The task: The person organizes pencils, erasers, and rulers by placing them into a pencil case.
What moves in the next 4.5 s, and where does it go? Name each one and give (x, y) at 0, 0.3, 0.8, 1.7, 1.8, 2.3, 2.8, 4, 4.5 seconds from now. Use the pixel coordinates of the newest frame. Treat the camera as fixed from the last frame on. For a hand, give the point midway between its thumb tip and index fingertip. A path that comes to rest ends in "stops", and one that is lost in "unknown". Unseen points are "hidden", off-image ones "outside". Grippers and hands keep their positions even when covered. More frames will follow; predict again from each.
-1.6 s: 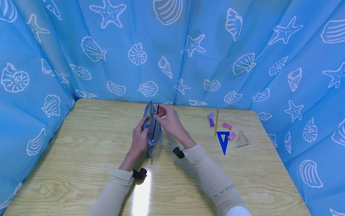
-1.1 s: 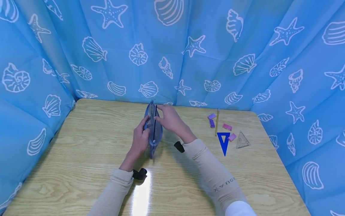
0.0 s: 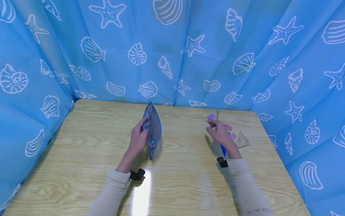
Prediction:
yellow pencil: (217, 119) (217, 119) (217, 119) (215, 121) (216, 121) (218, 122) (214, 122) (193, 124) (181, 120)
right hand: (208, 124) (217, 122) (221, 117) (217, 120) (217, 120) (218, 118) (214, 115) (194, 118) (184, 114)

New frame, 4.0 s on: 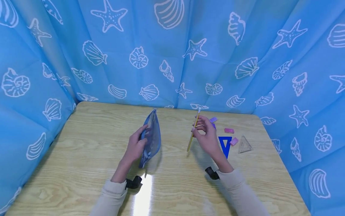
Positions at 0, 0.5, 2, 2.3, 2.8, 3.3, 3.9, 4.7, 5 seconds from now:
yellow pencil: (194, 130) (181, 126) (156, 133) (155, 133) (152, 137) (152, 136) (151, 135) hidden hidden
right hand: (196, 122) (185, 118) (157, 130) (157, 129) (157, 125) (155, 120) (158, 117) (206, 127) (214, 128)

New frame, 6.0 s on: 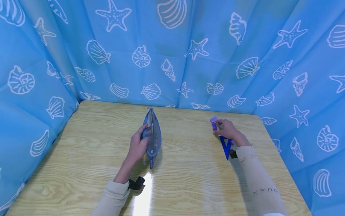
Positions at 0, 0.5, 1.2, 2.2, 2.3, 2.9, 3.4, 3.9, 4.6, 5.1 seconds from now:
purple eraser: (215, 127) (214, 126) (214, 127) (212, 128) (212, 129) (206, 132) (202, 136) (191, 137) (176, 133) (166, 124)
right hand: (216, 126) (214, 126) (214, 127) (213, 128) (212, 129) (207, 133) (203, 136) (193, 138) (178, 133) (169, 124)

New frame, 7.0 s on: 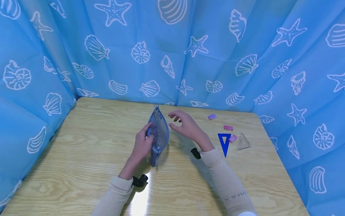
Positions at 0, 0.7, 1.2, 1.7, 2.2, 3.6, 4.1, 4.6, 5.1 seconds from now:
pink eraser: (233, 139) (233, 139) (233, 139) (233, 139) (233, 139) (227, 137) (217, 137) (206, 138) (194, 137)
right hand: (171, 119) (191, 133) (215, 137) (231, 137) (233, 140) (227, 136) (218, 136) (207, 139) (195, 137)

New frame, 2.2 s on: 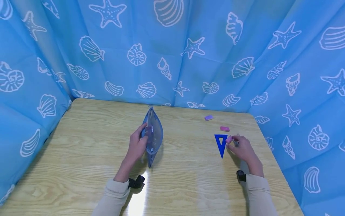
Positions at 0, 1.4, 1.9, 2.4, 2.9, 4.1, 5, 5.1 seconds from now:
pink eraser: (229, 140) (223, 138) (214, 138) (203, 140) (191, 139) (162, 128) (152, 140) (151, 140)
right hand: (230, 140) (224, 137) (215, 137) (203, 140) (191, 138) (165, 128) (167, 127) (171, 128)

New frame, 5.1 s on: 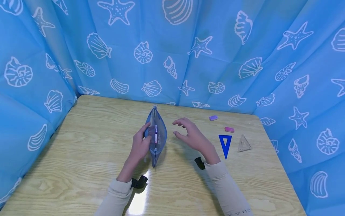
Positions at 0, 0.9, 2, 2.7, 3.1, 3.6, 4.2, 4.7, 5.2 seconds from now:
blue triangle ruler: (225, 143) (225, 143) (226, 144) (227, 147) (223, 151) (219, 151) (219, 149) (218, 148) (214, 142)
right hand: (176, 127) (210, 141) (224, 142) (225, 145) (224, 148) (223, 147) (220, 146) (219, 143) (217, 139)

